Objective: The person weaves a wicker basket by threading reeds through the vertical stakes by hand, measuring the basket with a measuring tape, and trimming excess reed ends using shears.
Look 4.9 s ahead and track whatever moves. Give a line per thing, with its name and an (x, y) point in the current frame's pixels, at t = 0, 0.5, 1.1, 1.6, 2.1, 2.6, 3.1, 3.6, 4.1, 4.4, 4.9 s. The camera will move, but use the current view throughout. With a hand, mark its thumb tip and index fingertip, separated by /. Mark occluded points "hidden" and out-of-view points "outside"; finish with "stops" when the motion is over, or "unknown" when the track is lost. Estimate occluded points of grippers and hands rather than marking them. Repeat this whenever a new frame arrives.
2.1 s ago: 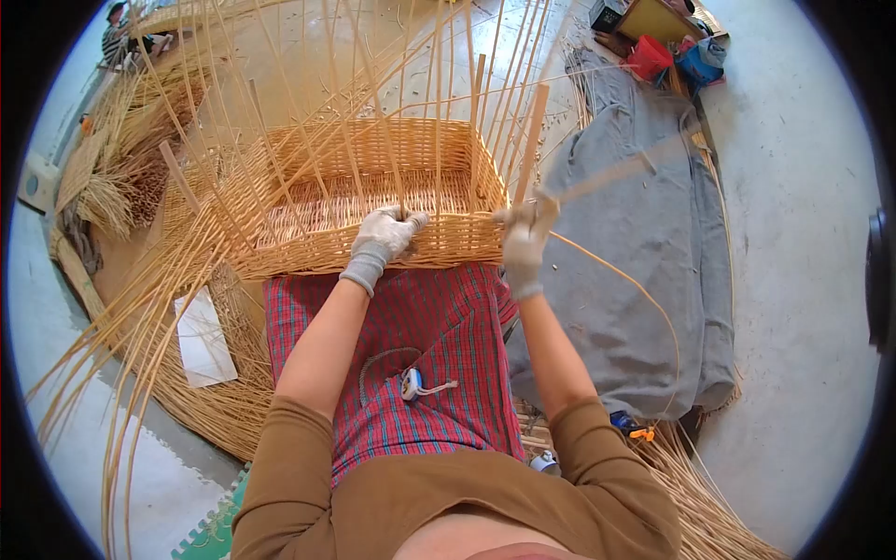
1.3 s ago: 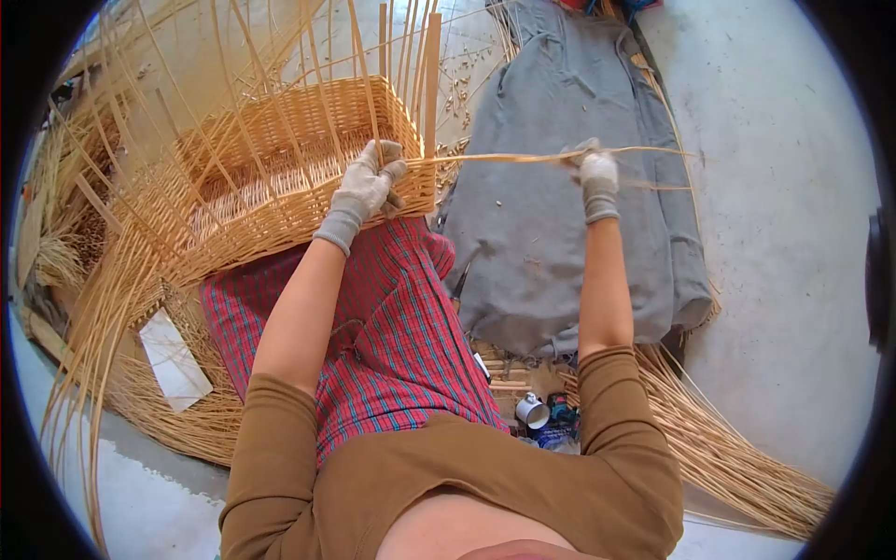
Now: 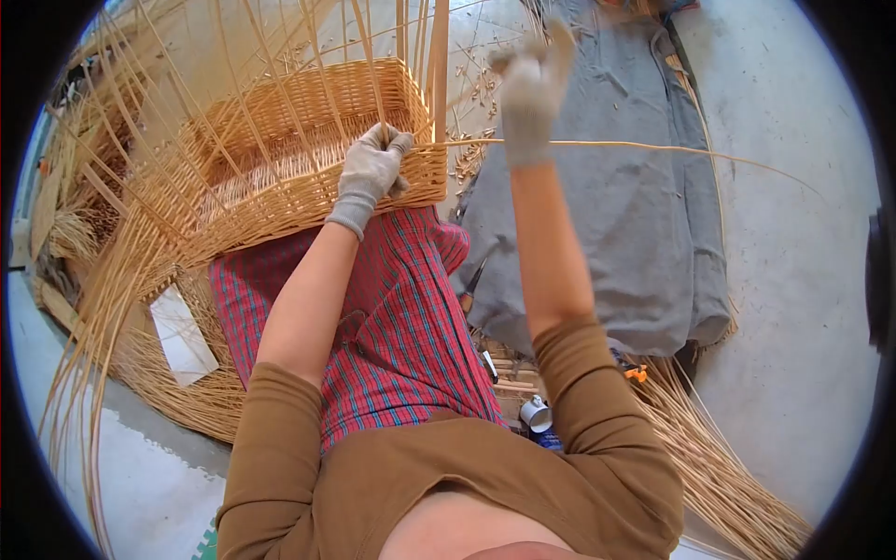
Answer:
rectangular wicker basket: (301, 161) (325, 149) (337, 158) (307, 164) (297, 162) (295, 157) (296, 155) (290, 150) (299, 154) (315, 150) (316, 152)
long weaving reed: (602, 143) (594, 140) (584, 132) (588, 125) (318, 249) (382, 14) hidden hidden hidden hidden hidden
left hand: (407, 135)/(403, 146) (447, 170)/(429, 111) (453, 163)/(429, 142) (455, 152)/(427, 148) (414, 146)/(402, 122) (428, 49)/(400, 55) (372, 186)/(374, 170) (213, 260)/(192, 258) (199, 250)/(185, 234) (215, 264)/(206, 248) (228, 244)/(221, 227)
right hand: (522, 45)/(550, 23) (473, 148)/(480, 143) (460, 150)/(470, 143) (574, 120)/(554, 114) (408, 160)/(418, 125) (416, 134)/(442, 128) (450, 111)/(460, 112) (245, 218)/(244, 187) (201, 201)/(239, 153) (191, 173)/(244, 137) (207, 177)/(243, 137)

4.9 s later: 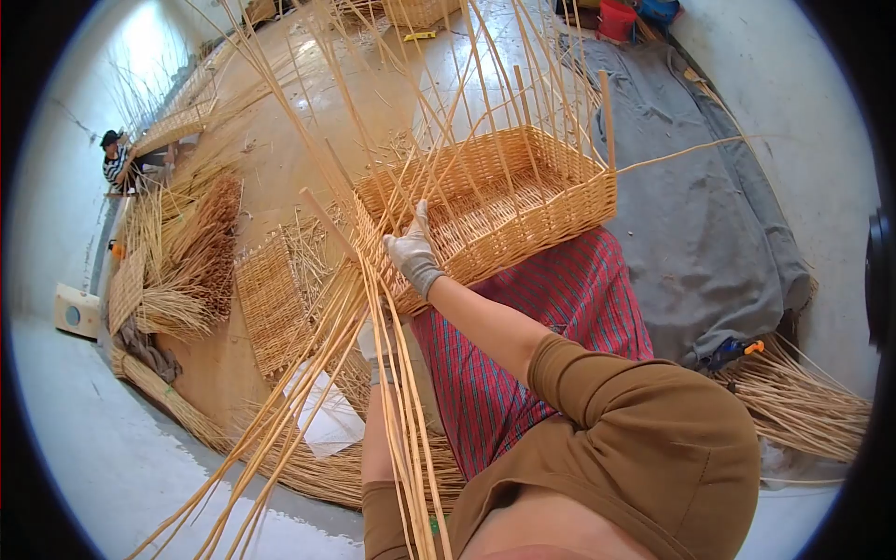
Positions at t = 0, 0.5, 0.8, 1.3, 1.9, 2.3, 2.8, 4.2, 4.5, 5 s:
long weaving reed: hidden hidden (363, 141) (474, 164) (600, 208) (520, 153) (598, 181) (638, 146) (639, 173) (505, 77)
left hand: (405, 301)/(392, 287) (395, 284)/(383, 269) (388, 307)/(378, 300) (403, 322)/(389, 315) (411, 265)/(402, 267) (430, 269)/(425, 276) (421, 261)/(415, 276) (471, 219)/(438, 219) (512, 214)/(498, 216) (513, 211)/(509, 223)
right hand: (388, 235)/(423, 199) (393, 235)/(403, 200) (375, 189)/(386, 158) (410, 206)/(399, 210) (487, 250)/(473, 261) (459, 221)/(460, 207) (515, 214)/(506, 226) (564, 208)/(554, 213) (576, 193)/(584, 185) (501, 128)/(499, 84)

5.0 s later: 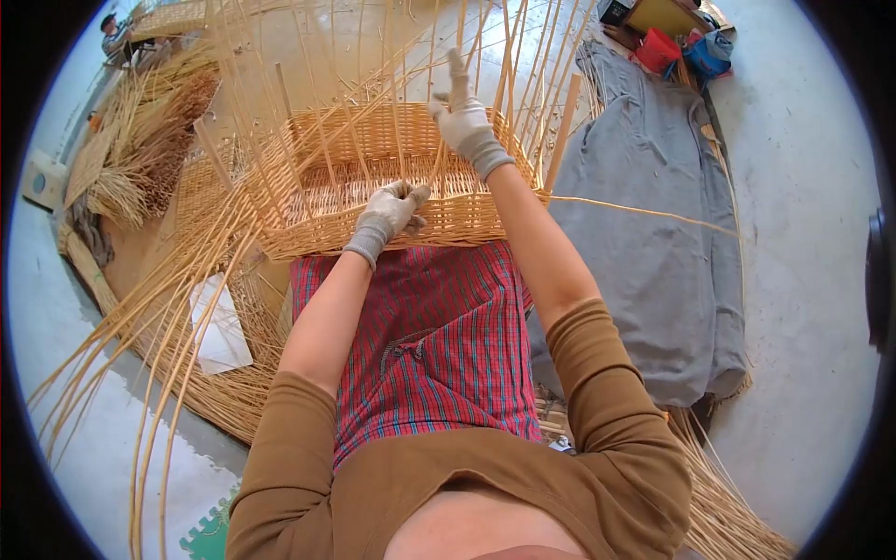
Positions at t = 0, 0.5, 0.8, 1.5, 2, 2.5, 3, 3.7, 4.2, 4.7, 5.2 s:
rectangular wicker basket: (392, 182) (394, 184) (397, 183) (393, 180) (394, 182) (398, 181) (397, 187) (417, 186) (375, 178) (392, 180) (401, 179)
long weaving reed: (461, 42) (597, 184) (655, 167) (488, 18) (692, 201) (606, 198) (652, 208) (642, 200) stops
left hand: (427, 186)/(421, 197) (430, 190)/(413, 203) (441, 176)/(411, 184) (478, 173)/(476, 192) (506, 177)/(491, 186) (516, 193)/(516, 172) (515, 194)/(518, 180) (478, 194)/(474, 167) (352, 86)/(361, 104) (414, 164)/(398, 140) (423, 354)/(420, 338)
right hand: (441, 96)/(457, 50) (542, 172)/(532, 177) (528, 195)/(507, 194) (480, 73)/(486, 39) (602, 193)/(594, 188) (526, 130)/(523, 113) (567, 153)/(576, 156) (572, 256)/(574, 250) (471, 389)/(467, 392) (462, 427)/(462, 429) (477, 414)/(474, 414)

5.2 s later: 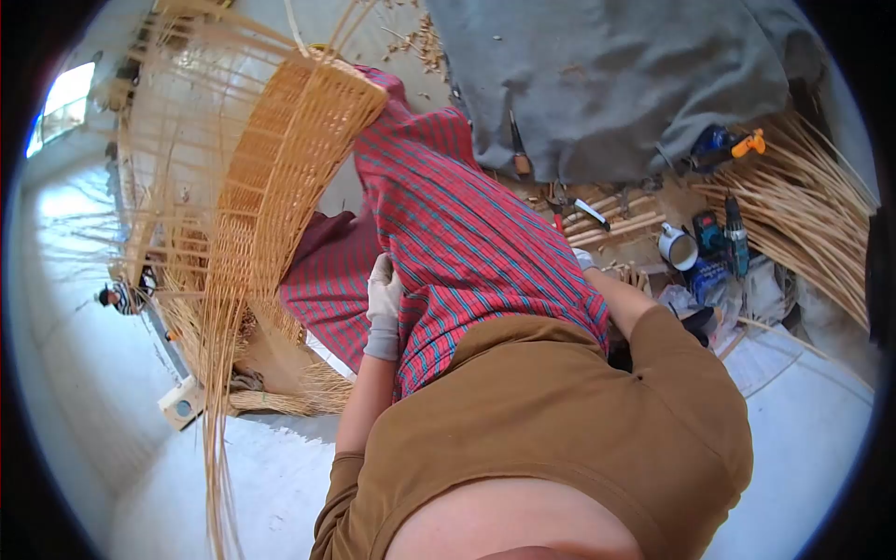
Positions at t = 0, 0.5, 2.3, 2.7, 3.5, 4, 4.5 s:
left hand: (401, 270)/(395, 256) (401, 286)/(386, 255) (391, 303)/(377, 271) (405, 301)/(391, 260) (434, 276)/(443, 251) (351, 311)/(340, 301) (315, 303)/(289, 310)
right hand: (550, 258)/(554, 258) (555, 196)/(559, 189) (539, 289)/(540, 293) (546, 289)/(545, 289) (548, 217)/(548, 214) (507, 134)/(502, 129) (348, 211)/(352, 203)

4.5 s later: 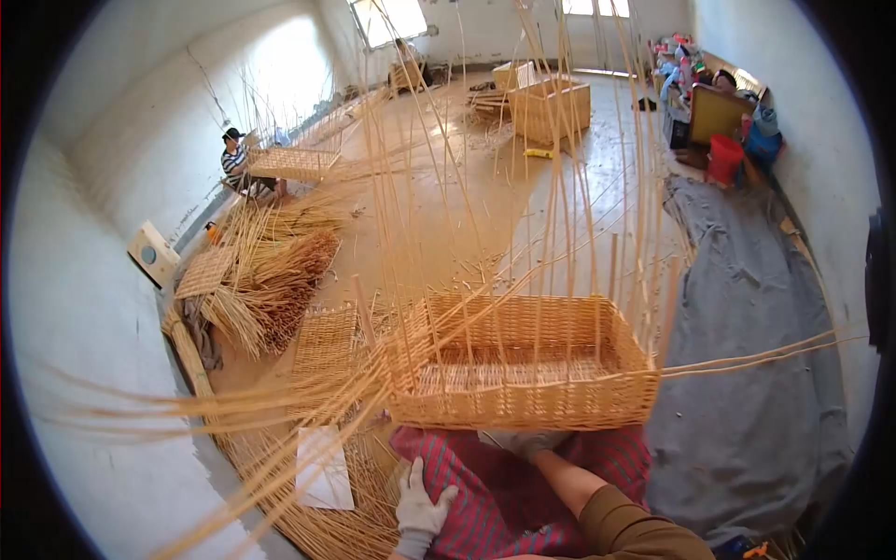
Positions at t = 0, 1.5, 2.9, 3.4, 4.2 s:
blue and white tape measure: hidden (520, 511) (559, 395) (619, 326) (686, 272)
left hand: (458, 489)/(414, 459) (489, 452)/(485, 415) (510, 343)/(510, 340) (429, 313)/(436, 317) (335, 307)/(339, 296)
right hand: (501, 433)/(505, 428) (531, 514)/(538, 509) (542, 402)/(559, 358) (618, 325)/(625, 313) (686, 271)/(667, 253)

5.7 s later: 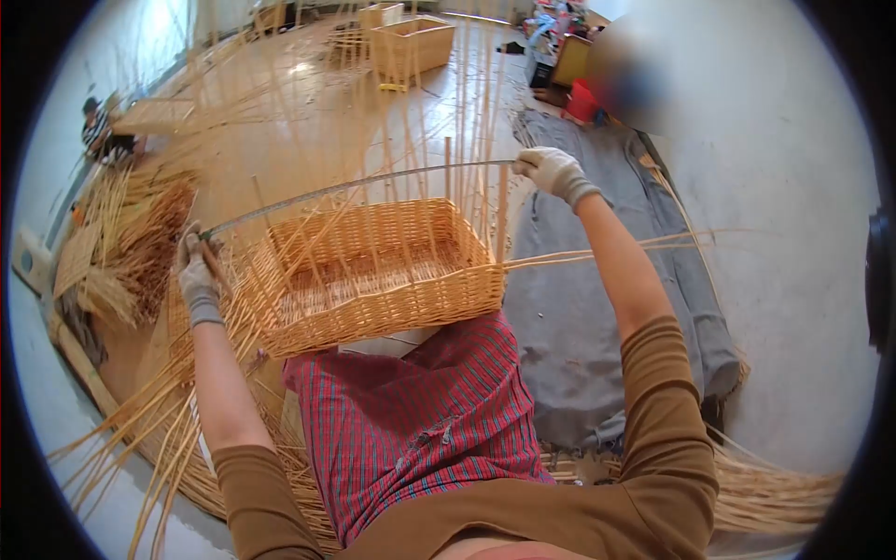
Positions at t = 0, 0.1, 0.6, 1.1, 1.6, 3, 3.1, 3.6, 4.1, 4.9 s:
blue and white tape measure: (526, 162) (526, 163) (513, 207) (480, 323) hidden hidden hidden hidden hidden hidden
long weaving reed: hidden hidden hidden hidden (248, 515) (248, 501) (256, 470) (405, 227) (418, 295) (245, 205)
left hand: (193, 235)/(197, 224) (191, 232)/(196, 223) (184, 241)/(167, 234) (231, 383)/(221, 372) (260, 402)/(255, 383) (244, 378)/(231, 349) (212, 376)/(215, 352) (234, 391)/(222, 369) (305, 329)/(270, 341) (275, 325)/(253, 333)
right hand: (516, 167)/(518, 163) (517, 168)/(518, 166) (516, 214)/(509, 216) (469, 335)/(467, 317) (258, 454)/(247, 447) (265, 469)/(245, 454) (284, 447)/(281, 443) (340, 297)/(335, 293) (325, 312)/(325, 306) (240, 219)/(247, 188)

